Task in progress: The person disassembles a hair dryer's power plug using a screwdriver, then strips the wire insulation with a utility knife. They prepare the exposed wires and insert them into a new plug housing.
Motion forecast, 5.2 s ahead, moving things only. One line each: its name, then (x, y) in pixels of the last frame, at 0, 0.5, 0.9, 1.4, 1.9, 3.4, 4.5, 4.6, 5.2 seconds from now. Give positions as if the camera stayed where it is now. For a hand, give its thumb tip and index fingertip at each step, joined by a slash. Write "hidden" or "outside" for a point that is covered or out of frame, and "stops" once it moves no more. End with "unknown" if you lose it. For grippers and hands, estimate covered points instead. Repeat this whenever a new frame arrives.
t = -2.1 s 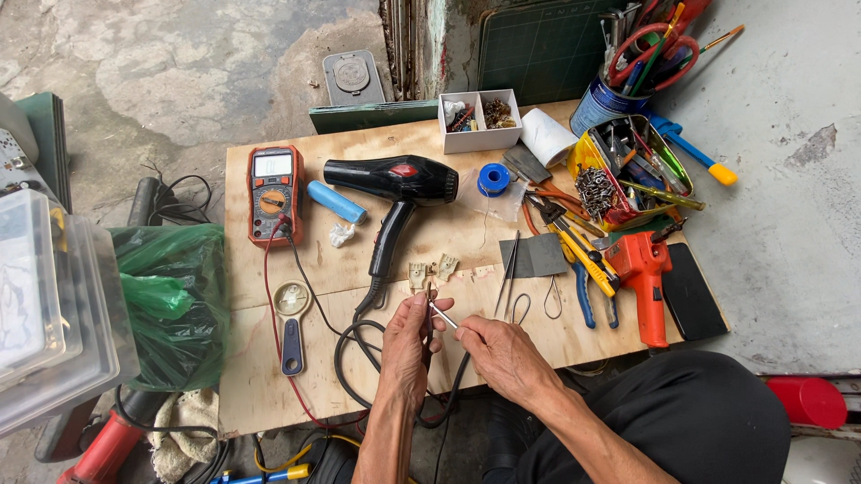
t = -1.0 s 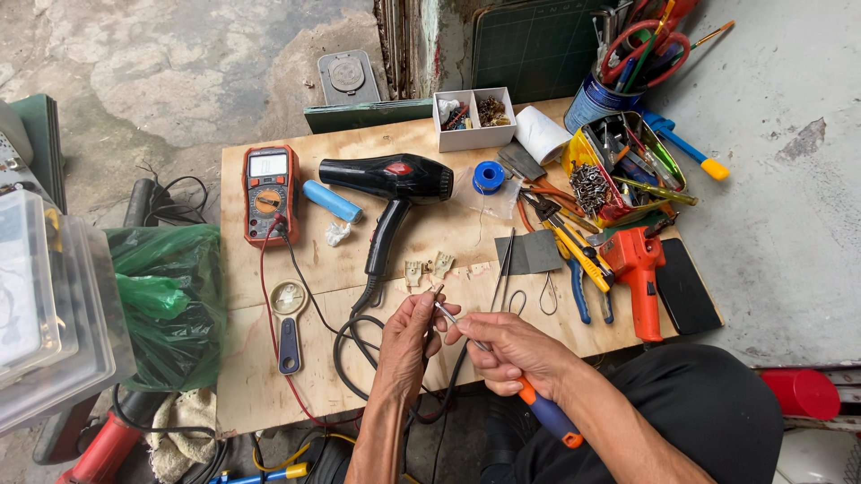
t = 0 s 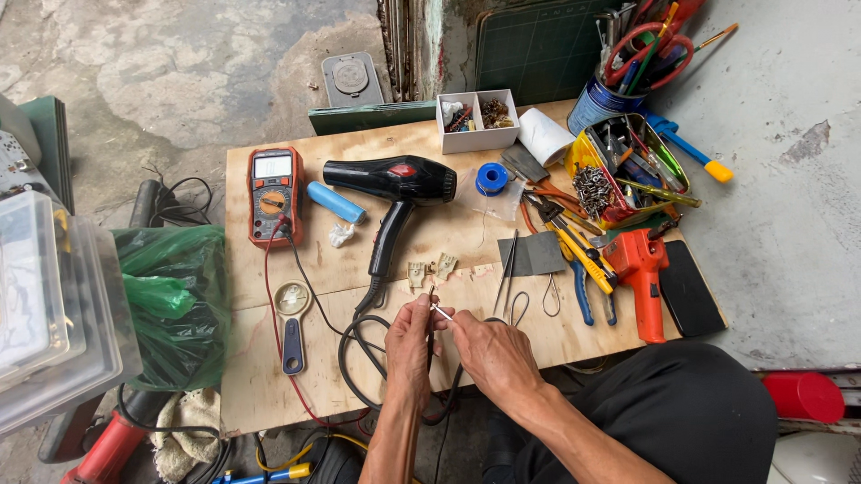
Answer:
screwdriver with blue and orange handle: (448, 317) (494, 343) (479, 331) (481, 290) (465, 304) (432, 277) hidden hidden (370, 286)
black hair dryer power cord: (375, 358) (367, 352) (365, 354) (365, 351) (359, 349) (361, 346) (354, 342) stops
left hand: (425, 296)/(437, 302) (412, 293)/(427, 302) (415, 310)/(417, 293) (421, 303)/(418, 301) (420, 312)/(423, 311) (420, 315)/(422, 312) stops
right hand: (454, 327)/(457, 325) (467, 330)/(466, 322) (486, 357)/(481, 327) (501, 305)/(491, 288) (481, 315)/(482, 299) (457, 283)/(466, 266) (402, 296)/(405, 286) (404, 296)/(402, 285) (412, 303)/(405, 305)

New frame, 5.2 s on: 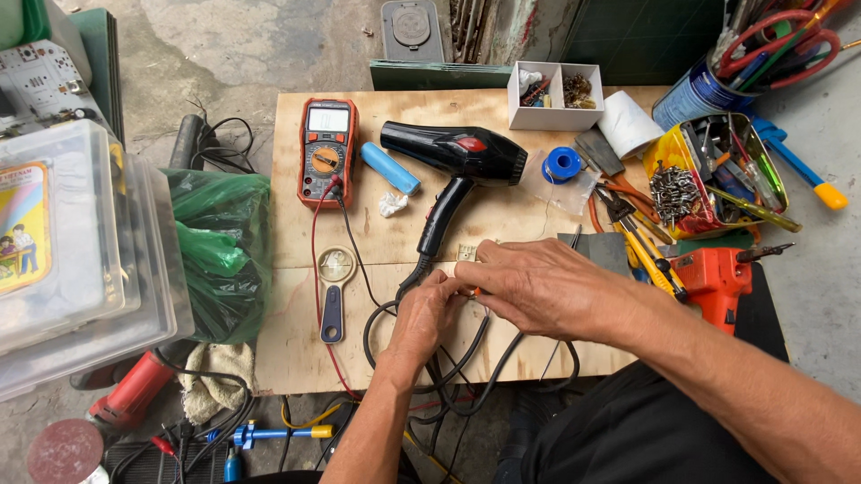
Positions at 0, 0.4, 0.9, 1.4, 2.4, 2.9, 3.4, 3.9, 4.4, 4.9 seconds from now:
screwdriver with blue and orange handle: (474, 292) hidden hidden hidden (485, 289) (584, 269) (565, 289) stops
black hair dryer power cord: (391, 315) (390, 313) (388, 315) (388, 316) (408, 340) stops
small brass plug pin: hidden hidden hidden hidden hidden (478, 286) (495, 299) (490, 304) (486, 310) (509, 275)
left hand: (465, 299)/(463, 301) (459, 304)/(454, 300) (462, 300)/(461, 300) (463, 301)/(465, 299) (495, 325)/(473, 321) (471, 319)/(478, 305) (488, 313)/(494, 319) (481, 311)/(481, 304) (482, 312)/(471, 325) (473, 319)/(475, 326)
right hand: (480, 299)/(473, 301) (451, 287)/(475, 284) (463, 280)/(474, 277) (489, 295)/(473, 294) (496, 296)/(489, 288) (606, 288)/(602, 266) (508, 289)/(503, 304) (496, 300)/(491, 301) (488, 308)/(488, 315) (517, 268)/(514, 275)

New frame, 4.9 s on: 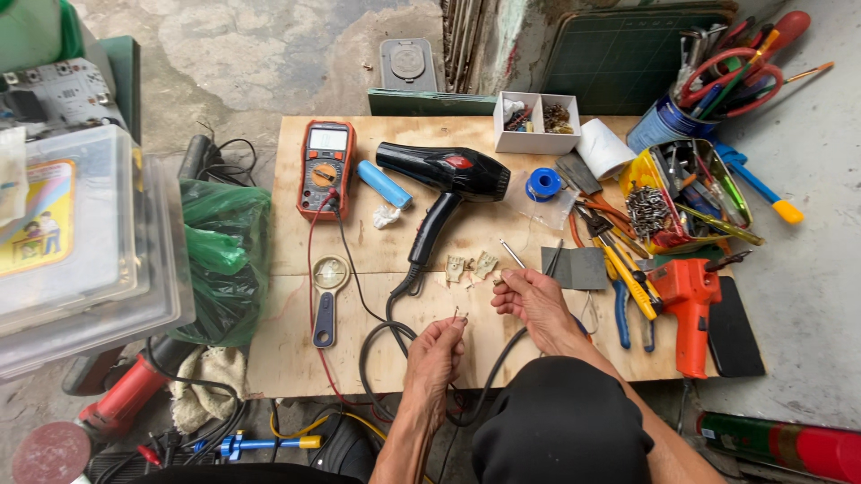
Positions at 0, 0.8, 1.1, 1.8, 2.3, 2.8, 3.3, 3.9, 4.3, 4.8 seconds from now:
black hair dryer power cord: (398, 342) (402, 343) (402, 341) (407, 343) (395, 330) (388, 330) (399, 325) (405, 401) (385, 396) (397, 388)
yellow utility knife: (630, 281) (630, 281) (630, 281) (630, 281) (630, 281) (625, 273) (706, 322) (729, 235) (554, 336) (506, 380)
left hand: (462, 320)/(464, 327) (467, 325)/(486, 319) (482, 330)/(484, 316) (489, 331)/(495, 339) (444, 322)/(454, 333) (441, 323)/(449, 328) (454, 325)/(462, 335) (450, 455)/(437, 460) (460, 340)/(469, 350) (440, 345)/(459, 345)
right hand: (503, 272)/(501, 280) (471, 314)/(467, 315) (489, 296)/(480, 296) (494, 302)/(492, 305) (606, 310)/(594, 321) (614, 295)/(646, 276) (688, 319)/(678, 299) (754, 215)/(680, 225) (569, 316)/(563, 317) (510, 366)/(510, 370)

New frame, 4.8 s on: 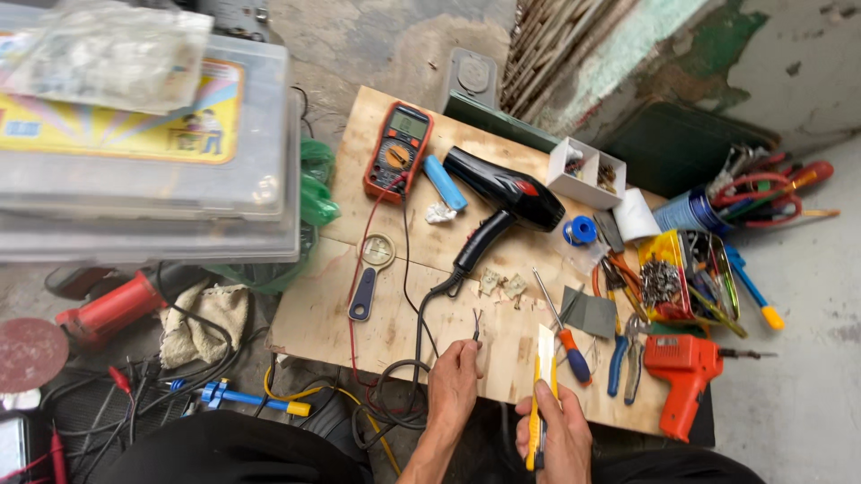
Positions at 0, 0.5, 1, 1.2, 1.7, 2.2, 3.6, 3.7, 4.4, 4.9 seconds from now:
yellow utility knife: (543, 393) (511, 378) (519, 384) (522, 384) (526, 382) (514, 383) (522, 378) (523, 378) (554, 371) (527, 393)
left hand: (471, 345)/(481, 350) (460, 346)/(465, 338) (465, 346)/(466, 341) (467, 347)/(470, 343) (468, 348)/(472, 345) (467, 347)/(472, 345) (469, 348)/(474, 346) (468, 349)/(474, 346) (469, 350)/(474, 350) (464, 366)/(471, 372)
right hand: (542, 381)/(534, 385) (507, 375)/(495, 383) (527, 376)/(505, 384) (514, 383)/(505, 390) (512, 386)/(508, 360) (506, 389)/(499, 362) (526, 378)/(509, 387) (529, 377)/(513, 389) (546, 376)/(533, 416) (511, 406)/(503, 404)

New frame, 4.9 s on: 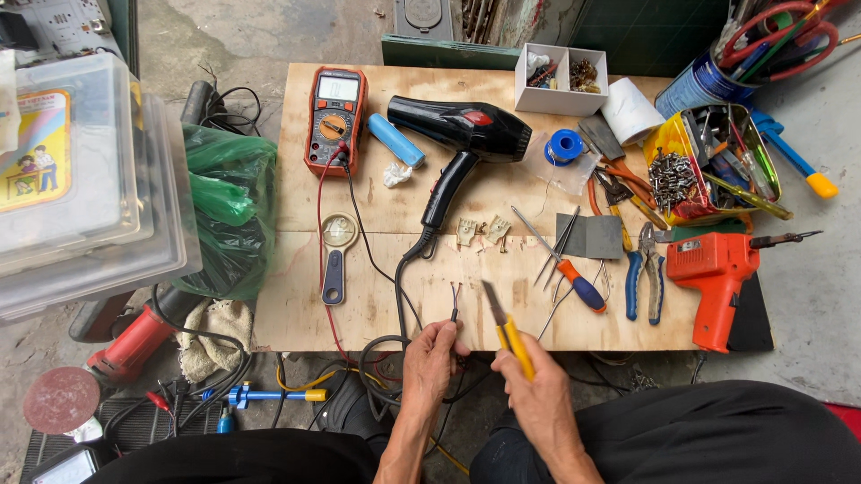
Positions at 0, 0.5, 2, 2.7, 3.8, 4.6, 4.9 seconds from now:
yellow utility knife: (513, 339) (496, 358) (479, 384) (475, 379) (470, 374) (468, 368) (468, 365)
left hand: (450, 324)/(462, 328) (443, 348)/(456, 373) (445, 364)/(446, 358) stops
right hand: (500, 355)/(495, 354) (488, 368)/(496, 359) (477, 401)/(486, 369) (473, 392)/(478, 363) (469, 390)/(478, 360) (465, 380)/(475, 362) (464, 375)/(476, 371)

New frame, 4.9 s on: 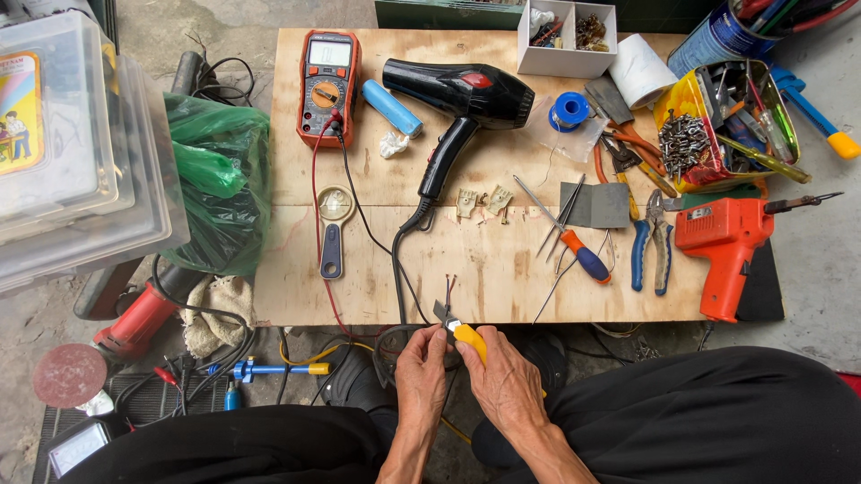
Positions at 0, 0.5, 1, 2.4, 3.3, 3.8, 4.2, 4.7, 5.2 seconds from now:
yellow utility knife: (468, 337) (472, 339) (472, 335) (498, 324) (481, 352) (478, 351) (478, 350) (478, 351) (477, 342)
right hand: (464, 347)/(476, 343) (467, 352)/(479, 345) (468, 346)/(478, 338) (499, 331)/(491, 352) (477, 362)/(484, 340) (473, 363)/(483, 341) (474, 363)/(483, 344) (475, 364)/(484, 345) (473, 354)/(485, 332)

